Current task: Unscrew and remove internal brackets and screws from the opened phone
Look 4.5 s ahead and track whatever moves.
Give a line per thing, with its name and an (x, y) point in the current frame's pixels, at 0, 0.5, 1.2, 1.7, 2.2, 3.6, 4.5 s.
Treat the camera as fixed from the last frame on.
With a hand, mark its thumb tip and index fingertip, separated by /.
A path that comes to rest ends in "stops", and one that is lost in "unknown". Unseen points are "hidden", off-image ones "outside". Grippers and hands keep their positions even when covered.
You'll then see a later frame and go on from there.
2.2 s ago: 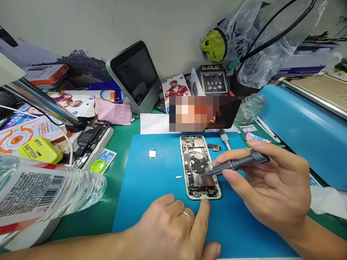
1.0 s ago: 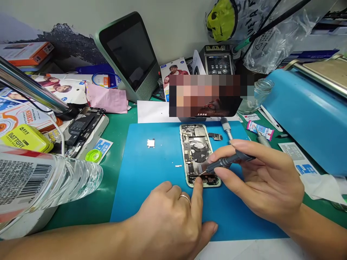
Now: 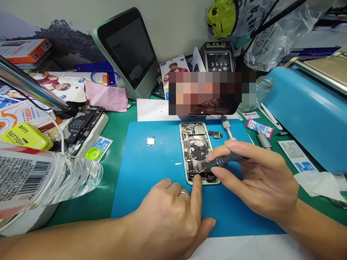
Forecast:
dark gray precision screwdriver: (222, 160) (216, 173) stops
left hand: (212, 216)/(201, 178) (211, 214)/(201, 177) (211, 214)/(201, 177) (210, 216)/(201, 177) (206, 212)/(200, 180) (206, 210)/(201, 178) (209, 213)/(201, 179)
right hand: (214, 167)/(229, 144) (222, 177)/(225, 165) (222, 175)/(221, 162) (224, 174)/(223, 162) (224, 177)/(219, 167) (226, 180)/(221, 173) (222, 179)/(220, 167)

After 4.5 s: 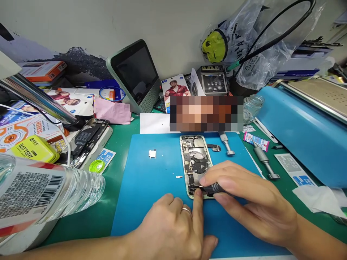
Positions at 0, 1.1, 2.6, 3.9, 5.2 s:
dark gray precision screwdriver: (214, 188) (215, 186) (226, 180) (243, 150) (240, 152)
right hand: (220, 194)/(215, 183) (219, 192)/(218, 177) (222, 185)/(236, 166) (233, 155)/(253, 127) (229, 155)/(250, 127)

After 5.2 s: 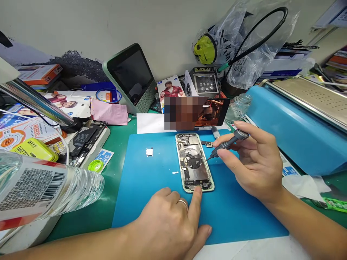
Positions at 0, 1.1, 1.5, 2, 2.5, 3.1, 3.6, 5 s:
dark gray precision screwdriver: (228, 144) (211, 168) (210, 170) (217, 161) (216, 161) (218, 161) (216, 162) (209, 165)
left hand: (206, 222)/(201, 187) (206, 221)/(198, 186) (208, 220)/(200, 188) (185, 181)/(188, 177) (189, 181)/(191, 180) (188, 178)/(191, 184) (190, 177)/(191, 183) (184, 168)/(186, 176)
right hand: (220, 148)/(235, 122) (208, 172)/(214, 148) (208, 173)/(213, 150) (212, 166)/(221, 141) (211, 165)/(220, 141) (212, 166)/(220, 143) (211, 167)/(221, 141) (206, 170)/(210, 147)

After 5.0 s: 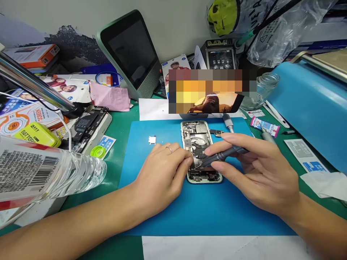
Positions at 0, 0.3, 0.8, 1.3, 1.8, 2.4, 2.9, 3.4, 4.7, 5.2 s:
dark gray precision screwdriver: (220, 157) (222, 152) (226, 150) (230, 147) (235, 143) (234, 144) (236, 145) (234, 145) stops
left hand: (189, 158)/(192, 167) (184, 153)/(188, 162) (182, 157)/(188, 155) (190, 163)/(193, 161) (194, 163)/(197, 168) (192, 162)/(200, 168) stops
right hand: (215, 162)/(224, 135) (216, 157)/(224, 127) unknown

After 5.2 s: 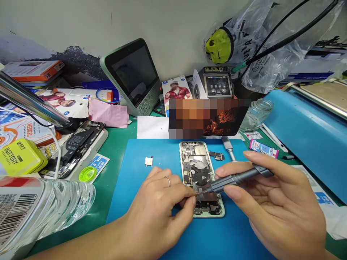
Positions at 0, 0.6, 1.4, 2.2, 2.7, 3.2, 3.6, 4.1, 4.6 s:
left hand: (191, 193)/(197, 202) (193, 196)/(198, 204) (193, 196)/(198, 204) (196, 199)/(202, 204) (198, 200)/(202, 204) (198, 200)/(203, 206) (197, 199)/(203, 202) stops

